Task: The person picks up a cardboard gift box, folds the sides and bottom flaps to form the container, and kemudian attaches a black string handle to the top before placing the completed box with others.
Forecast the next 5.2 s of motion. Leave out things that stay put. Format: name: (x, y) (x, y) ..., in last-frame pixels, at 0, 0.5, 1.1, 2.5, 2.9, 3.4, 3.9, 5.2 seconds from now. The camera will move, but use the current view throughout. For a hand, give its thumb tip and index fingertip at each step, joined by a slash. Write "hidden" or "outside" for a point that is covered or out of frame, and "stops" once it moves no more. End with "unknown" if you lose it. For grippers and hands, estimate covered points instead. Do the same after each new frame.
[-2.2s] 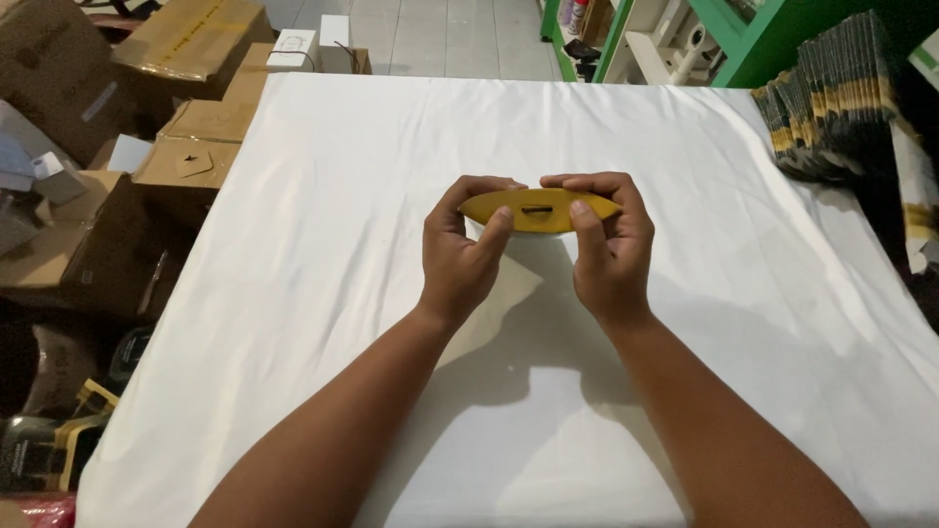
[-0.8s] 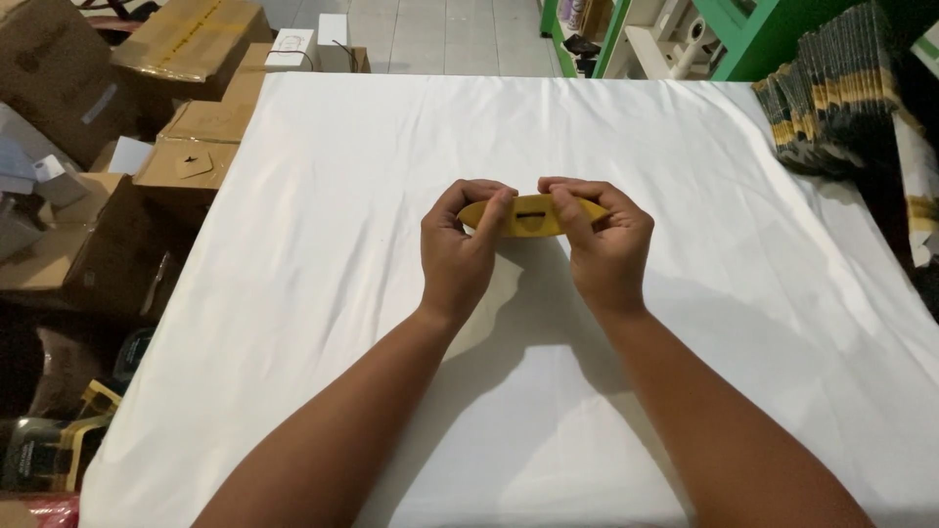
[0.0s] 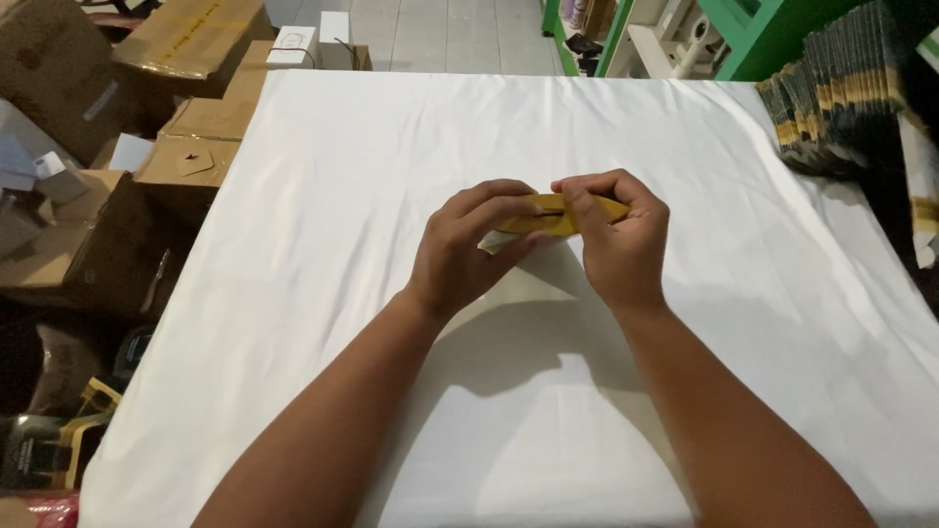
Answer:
green and gold cardboard gift box: (555, 216) (538, 219) (556, 256) (531, 182) (508, 188) (516, 195) (530, 186) outside
left hand: (541, 233)/(538, 209) (543, 238)/(540, 206) (546, 235)/(538, 194) (521, 208)/(467, 142) (494, 169)/(527, 184) (489, 159)/(503, 197) (518, 181)/(524, 199) outside
right hand: (565, 181)/(566, 197) (557, 207)/(553, 206) (592, 203)/(602, 143) (562, 198)/(558, 165) (536, 224)/(526, 166) (562, 191)/(559, 185) (583, 184)/(563, 185) unknown

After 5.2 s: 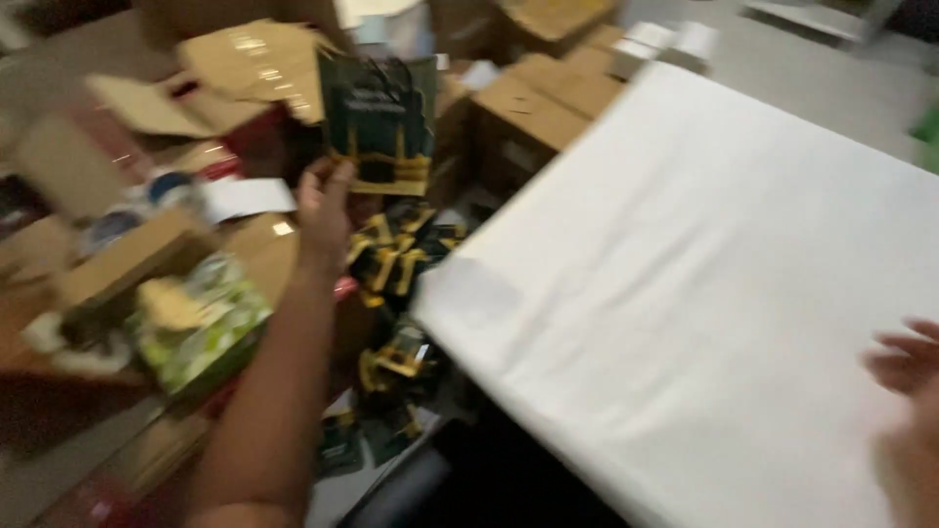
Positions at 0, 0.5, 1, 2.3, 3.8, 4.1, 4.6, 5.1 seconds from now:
green and gold cardboard gift box: (379, 123) (375, 254) hidden hidden hidden hidden hidden hidden
green and gold cardboard gift box: hidden hidden hidden outside outside outside (860, 240) outside
left hand: (346, 168)/(341, 164) (335, 247)/(320, 258) (469, 156)/(463, 141) (895, 342)/(879, 331) (894, 331)/(879, 315) (869, 217)/(881, 221) (824, 208)/(825, 202) (813, 184)/(806, 194)

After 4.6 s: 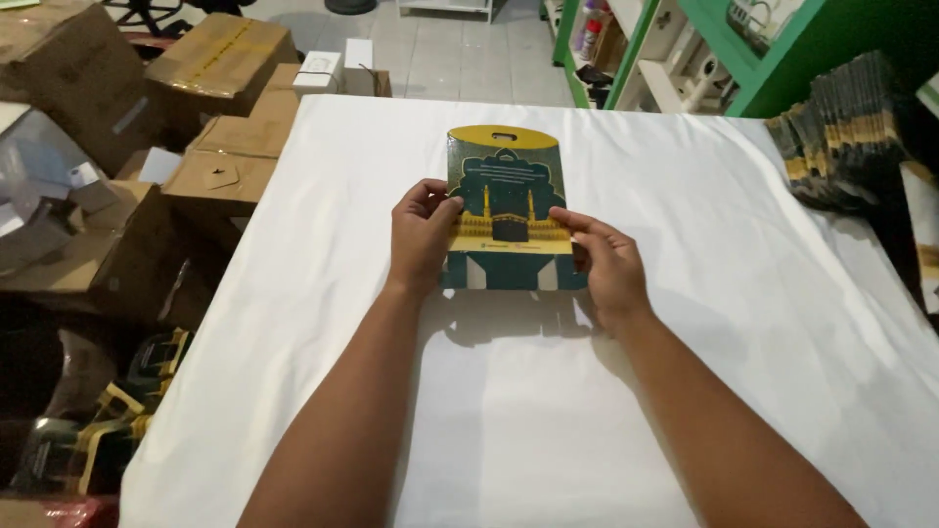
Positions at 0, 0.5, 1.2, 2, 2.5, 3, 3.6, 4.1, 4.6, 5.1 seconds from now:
green and gold cardboard gift box: (508, 210) (547, 198) (533, 215) (547, 230) (546, 222) (547, 227) (556, 235) (556, 237) (557, 239) (577, 228)
left hand: (468, 199)/(466, 195) (445, 188)/(452, 193) (480, 208)/(492, 195) (550, 277)/(496, 156) (556, 254)/(494, 167) (552, 240)/(468, 164) (534, 234)/(538, 194) (535, 227)/(546, 205) (534, 230)/(535, 213) (572, 253)/(585, 225)
right hand: (571, 240)/(554, 210) (593, 218)/(587, 210) (575, 226)/(553, 215) (556, 269)/(571, 200) (569, 247)/(594, 182) (580, 246)/(578, 211) (580, 246)/(610, 197) (583, 248)/(576, 215) (587, 244)/(597, 215) (591, 264)/(616, 217)

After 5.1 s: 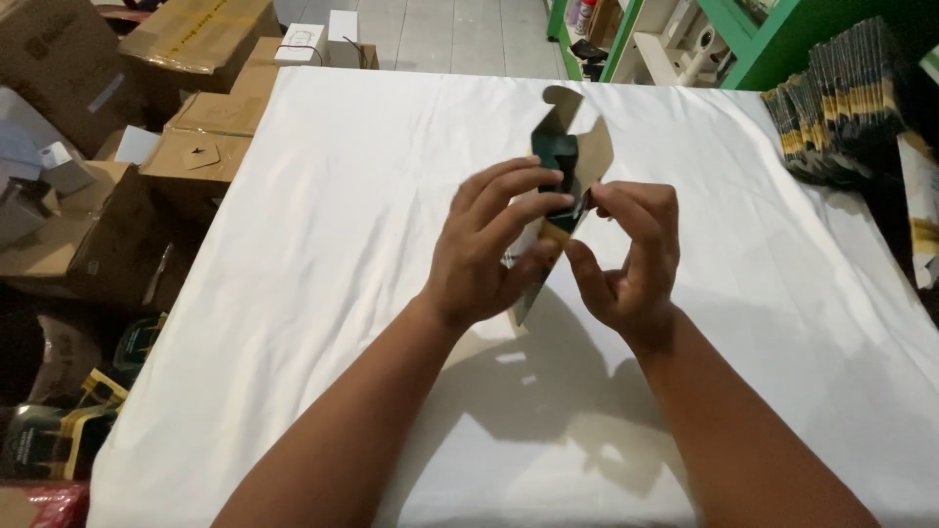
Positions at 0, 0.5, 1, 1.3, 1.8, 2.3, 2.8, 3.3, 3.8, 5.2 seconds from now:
green and gold cardboard gift box: (558, 202) (556, 207) (554, 202) (552, 203) (561, 197) (539, 213) (539, 212) (539, 193) (569, 207) (548, 198)
left hand: (553, 230)/(567, 200) (555, 244)/(549, 200) (549, 244)/(550, 218) (550, 250)/(550, 211) (541, 229)/(530, 173) (566, 262)/(563, 216) (552, 249)/(553, 227) (551, 242)/(527, 192) (535, 235)/(536, 215) (548, 221)/(555, 206)
right hand: (572, 241)/(598, 190) (559, 239)/(566, 219) (551, 232)/(558, 230) (553, 253)/(579, 228) (608, 198)/(601, 185) (569, 244)/(569, 216) (573, 230)/(568, 223) (567, 290)/(543, 215) (558, 214)/(569, 207) (575, 202)/(574, 176)

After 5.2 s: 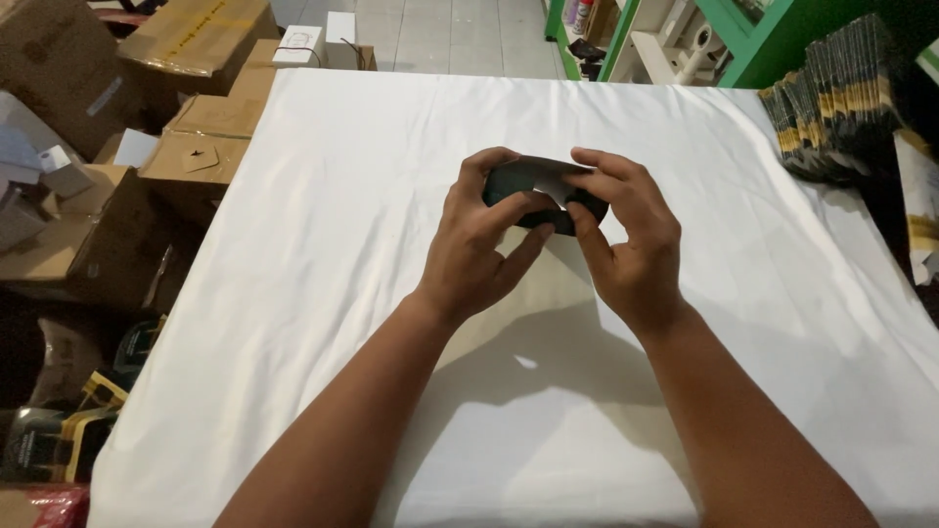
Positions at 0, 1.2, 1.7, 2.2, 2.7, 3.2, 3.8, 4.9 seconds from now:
green and gold cardboard gift box: (543, 197) (545, 203) (543, 204) (533, 191) (540, 190) (551, 203) (572, 225) (567, 217)
left hand: (543, 220)/(550, 205) (550, 232)/(554, 220) (558, 235)/(556, 211) (550, 206)/(536, 203) (533, 205)/(528, 167) (552, 268)/(540, 165) (565, 287)/(583, 203) (551, 271)/(570, 195)
right hand: (570, 201)/(569, 175) (568, 203)/(571, 202) (568, 207)/(552, 187) (543, 232)/(568, 178) (553, 229)/(617, 158) (569, 233)/(577, 170) (614, 190)/(604, 149) (587, 193)/(591, 191)

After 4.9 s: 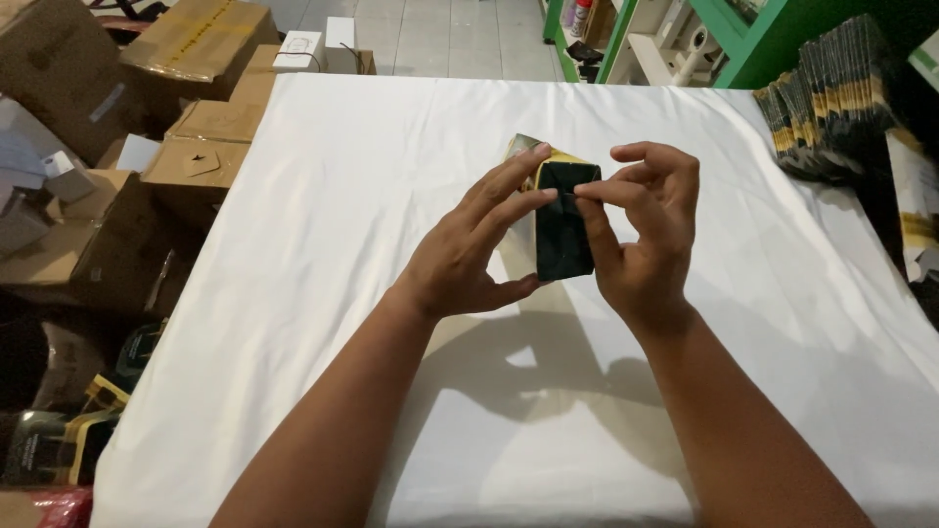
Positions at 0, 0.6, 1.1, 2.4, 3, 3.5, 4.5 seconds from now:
green and gold cardboard gift box: (560, 217) (546, 198) (542, 202) (569, 233) (542, 219) (533, 231) (520, 205)
left hand: (546, 271)/(562, 195) (549, 237)/(507, 139) (521, 221)/(521, 180) (558, 284)/(551, 186) (562, 267)/(525, 176) (513, 214)/(519, 194) (523, 210)/(507, 168)
right hand: (580, 194)/(583, 191) (549, 228)/(606, 145) (560, 226)/(571, 190) (649, 154)/(624, 161) (586, 192)/(587, 213) (559, 221)/(566, 186) (558, 228)/(551, 189)

